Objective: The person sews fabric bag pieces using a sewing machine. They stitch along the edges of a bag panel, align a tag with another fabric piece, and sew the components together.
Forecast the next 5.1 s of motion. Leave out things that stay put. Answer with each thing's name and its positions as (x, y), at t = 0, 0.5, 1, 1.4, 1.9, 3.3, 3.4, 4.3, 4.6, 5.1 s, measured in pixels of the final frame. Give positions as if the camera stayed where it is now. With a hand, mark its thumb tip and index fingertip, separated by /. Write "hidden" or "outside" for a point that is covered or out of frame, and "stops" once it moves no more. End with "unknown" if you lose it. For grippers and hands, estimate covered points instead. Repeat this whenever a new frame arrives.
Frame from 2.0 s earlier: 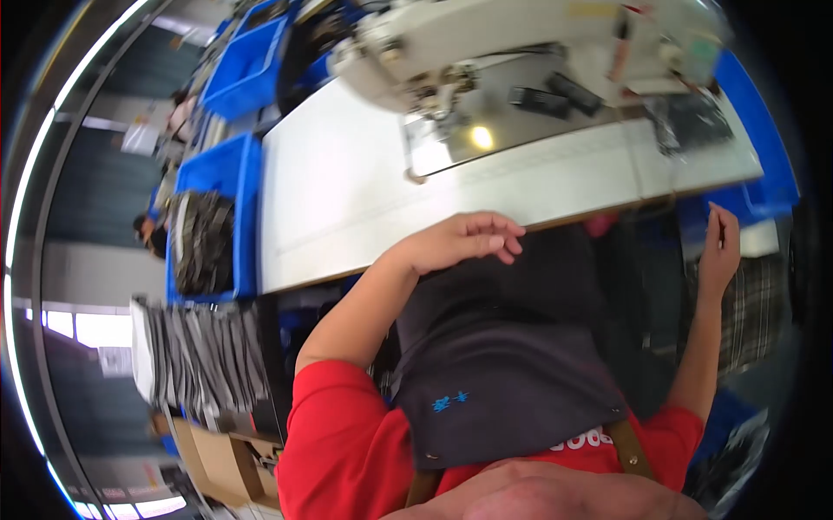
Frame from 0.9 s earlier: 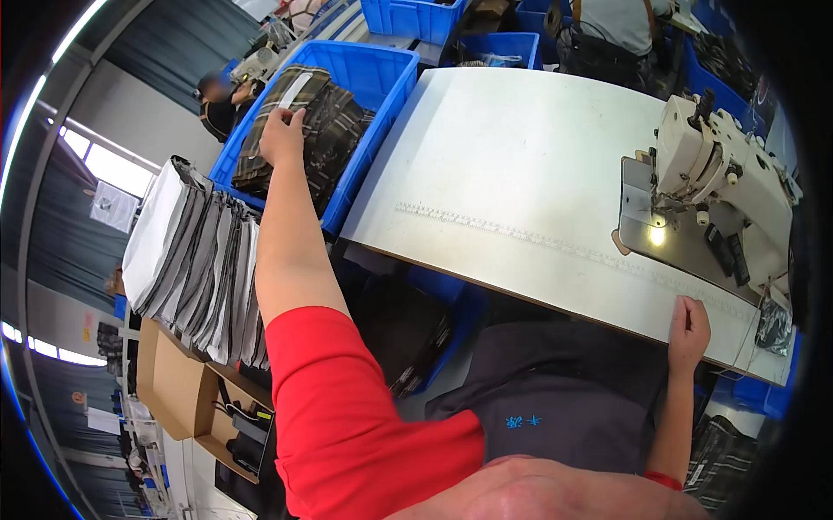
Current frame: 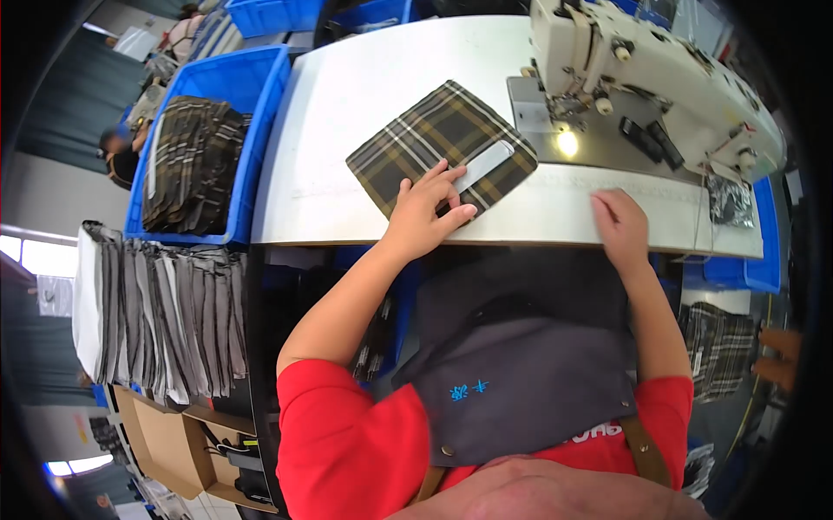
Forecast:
plaid fabric bag panel: (440, 149) (436, 180) (411, 203) (425, 187) (391, 99) (409, 201) (413, 200) (424, 197) (331, 179) (331, 179)
dark lining panel with zipper pocket: (88, 299) (88, 299) (88, 299) (88, 299) (88, 299) (88, 299) (88, 299) (21, 203) (260, 140) (459, 188)
left hand: (471, 213)/(447, 214) (478, 280)/(473, 277) (382, 232)/(393, 224) (300, 198)/(305, 189) (236, 155)/(229, 137) (130, 206)/(96, 200) (109, 229)/(74, 228) unknown
right hand: (595, 200)/(595, 198) (493, 200)/(497, 194) (491, 91)/(477, 101) (587, 142)/(570, 124) (578, 132)/(570, 117) (533, 206)/(529, 168) (533, 205)/(530, 167) (533, 206)/(532, 173) (519, 228)/(523, 139) (541, 206)/(530, 176)

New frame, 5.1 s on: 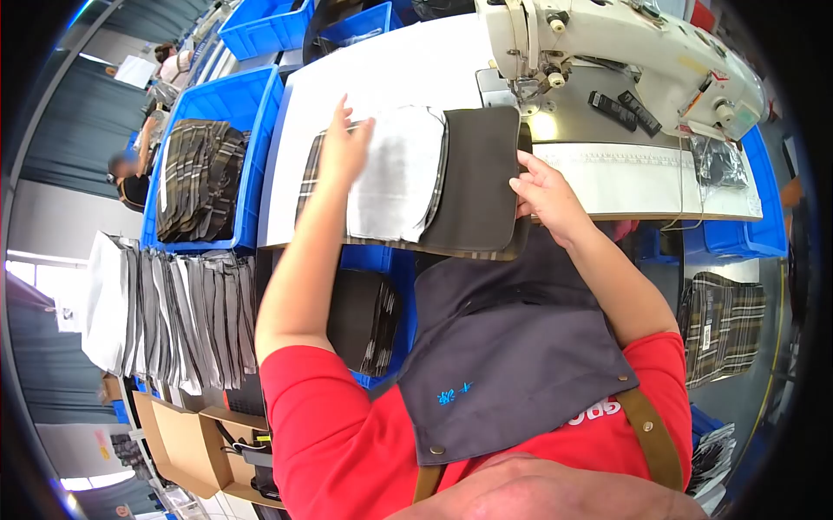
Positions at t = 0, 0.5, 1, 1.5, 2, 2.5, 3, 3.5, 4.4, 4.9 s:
dark lining panel with zipper pocket: (436, 178) (430, 180) (393, 159) (428, 181) (427, 182) (431, 178) (431, 182) (430, 180) (435, 166) (437, 161)
left hand: (372, 117)/(343, 100) (396, 205)/(403, 184) (252, 185)/(244, 163) (468, 109)/(465, 93) (487, 108)/(486, 108) (491, 120)/(489, 113) (504, 121)/(496, 119) (504, 119)/(496, 117) (504, 119)/(516, 107) (506, 114)/(514, 101)
right hand: (508, 183)/(498, 158) (505, 187)/(509, 144) (520, 189)/(529, 144) (536, 187)/(527, 167) (512, 188)/(505, 159) (530, 179)/(523, 160) (527, 197)/(522, 173) (527, 195)/(521, 170) (531, 184)/(527, 150) (532, 179)/(528, 144)

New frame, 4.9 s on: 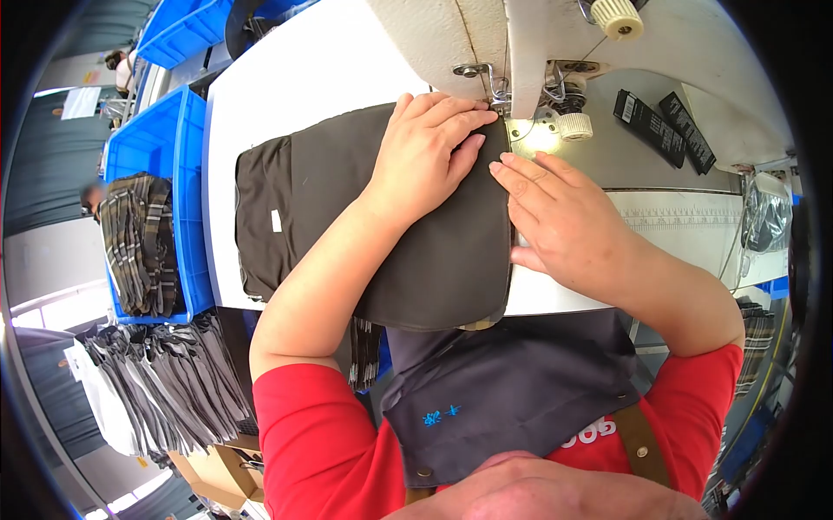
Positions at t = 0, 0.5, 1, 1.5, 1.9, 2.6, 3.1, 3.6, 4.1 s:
dark lining panel with zipper pocket: (377, 214) (372, 208) (382, 228) (387, 232) (386, 231) (369, 217) (364, 183) (361, 149) (345, 116)
left hand: (476, 138)/(489, 117) (482, 167)/(495, 132) (459, 305)/(480, 294) (465, 304)/(484, 302) (462, 303)/(482, 306) (474, 300)/(502, 266) (472, 258)/(497, 220) (480, 204)/(493, 161) (475, 147)/(476, 108)
right hand: (513, 253)/(511, 194) (515, 255)/(522, 219) (500, 329)/(491, 313) (502, 330)/(492, 318) (505, 332)/(493, 319) (522, 325)/(509, 313) (528, 290)/(507, 269) (540, 235)/(513, 210) (537, 175)/(505, 146)

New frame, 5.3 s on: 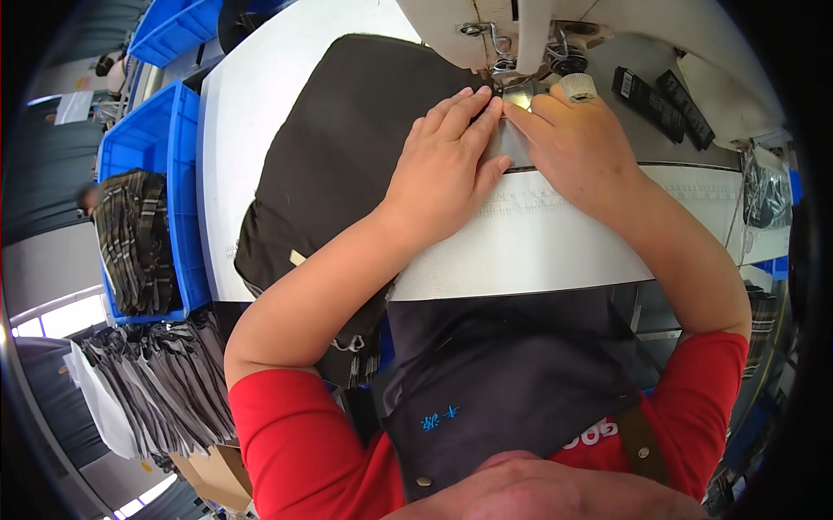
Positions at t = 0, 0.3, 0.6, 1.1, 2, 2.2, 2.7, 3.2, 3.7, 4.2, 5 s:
dark lining panel with zipper pocket: (351, 169) (376, 203) (380, 204) (401, 211) (416, 214) (422, 209) (428, 229) (411, 259) (413, 244) (423, 241) (419, 217)
left hand: (500, 158)/(499, 104) (490, 144)/(498, 105) (491, 148)/(503, 110) (493, 158)/(509, 120) (462, 279)/(488, 248) (413, 336)/(405, 329) (379, 315)/(370, 301) (307, 323)/(323, 295) (311, 320)/(319, 297) (424, 303)/(443, 277) (484, 278)/(509, 259)
right hand: (539, 136)/(524, 121) (544, 136)/(524, 117) (547, 145)/(529, 129) (544, 179)/(530, 173) (544, 307)/(537, 286) (536, 306)/(539, 282) (523, 322)/(533, 321) (505, 340)/(500, 324) (490, 333)/(518, 335) (491, 328)/(518, 338) (514, 357)/(524, 354)

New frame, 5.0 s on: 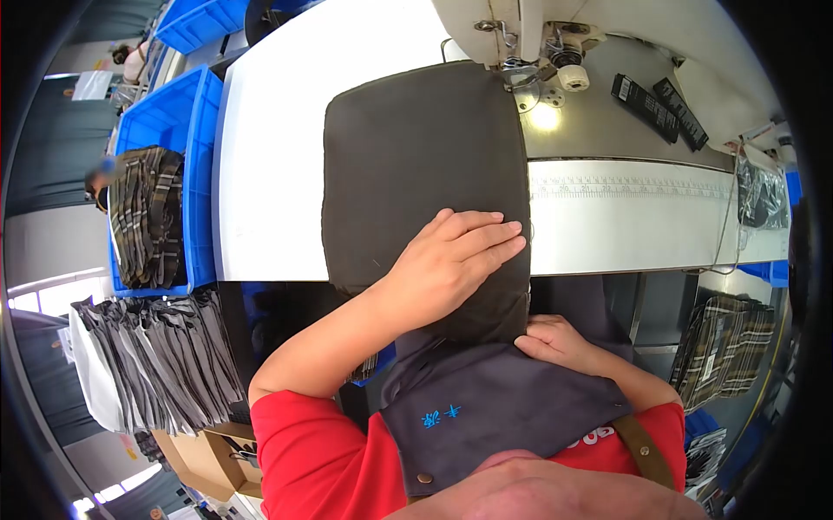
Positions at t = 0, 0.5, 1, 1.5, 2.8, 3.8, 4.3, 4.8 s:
plaid fabric bag panel: hidden hidden (472, 322) (437, 281) (433, 232) (384, 218) (358, 211) (354, 210)
dark lining panel with zipper pocket: (429, 201) (427, 189) (431, 172) (428, 140) (411, 114) (408, 90) (415, 95) (408, 96)
left hand: (489, 260)/(514, 240) (488, 212)/(517, 190) (485, 162)/(513, 139) (480, 111)/(506, 94) (470, 107)/(501, 99) (508, 208)/(506, 115) (496, 176)/(511, 137) (498, 177)/(514, 141)
right hand: (514, 345)/(524, 345) (520, 324)/(526, 324) (553, 282)/(543, 251) (549, 240)/(537, 198) (536, 189)/(533, 147) (531, 188)/(530, 148) (529, 201)/(535, 175) (533, 204)/(543, 180)

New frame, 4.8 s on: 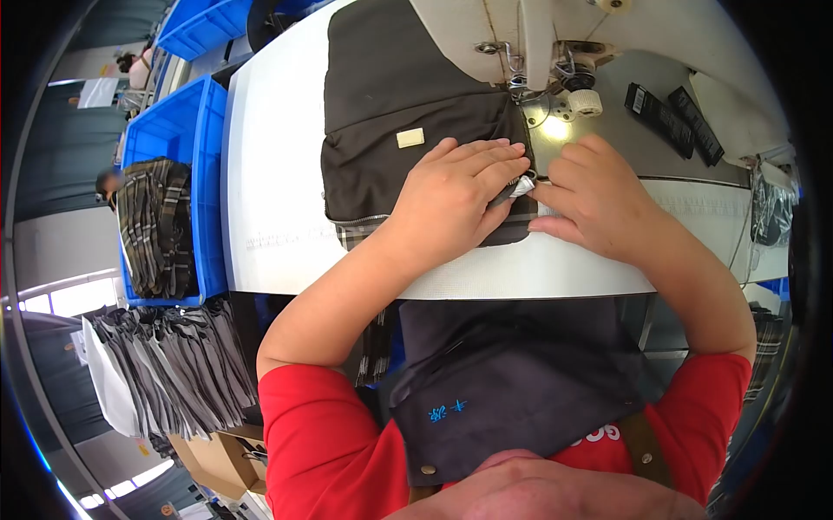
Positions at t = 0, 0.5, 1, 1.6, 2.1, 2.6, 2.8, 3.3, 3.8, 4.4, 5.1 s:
plaid fabric bag panel: (358, 234) (354, 203) (353, 192) (352, 190) (364, 195) (364, 195) (365, 194) (368, 192) (369, 188) (368, 197) (366, 185)
dark lining panel with zipper pocket: (410, 114) (401, 90) (396, 77) (387, 77) (399, 76) (394, 80) (394, 79) (400, 79) (407, 81) (404, 86) (391, 77)
left hand: (504, 198)/(521, 161) (491, 162)/(514, 131) (509, 159)/(507, 120) (468, 116)/(492, 97) (499, 141)/(497, 136) (499, 128)/(502, 126) (505, 126)/(507, 126) (498, 132)/(502, 117) (501, 156)/(519, 144) (500, 165)/(520, 142) (499, 139)/(515, 117)
right hand: (540, 225)/(551, 202) (537, 214)/(527, 171) (542, 189)/(536, 158) (514, 159)/(509, 149) (539, 138)/(531, 132) (535, 134)/(529, 120) (523, 131)/(526, 114) (530, 128)/(528, 123) (549, 187)/(542, 173) (548, 192)/(539, 175) (545, 171)/(533, 152)

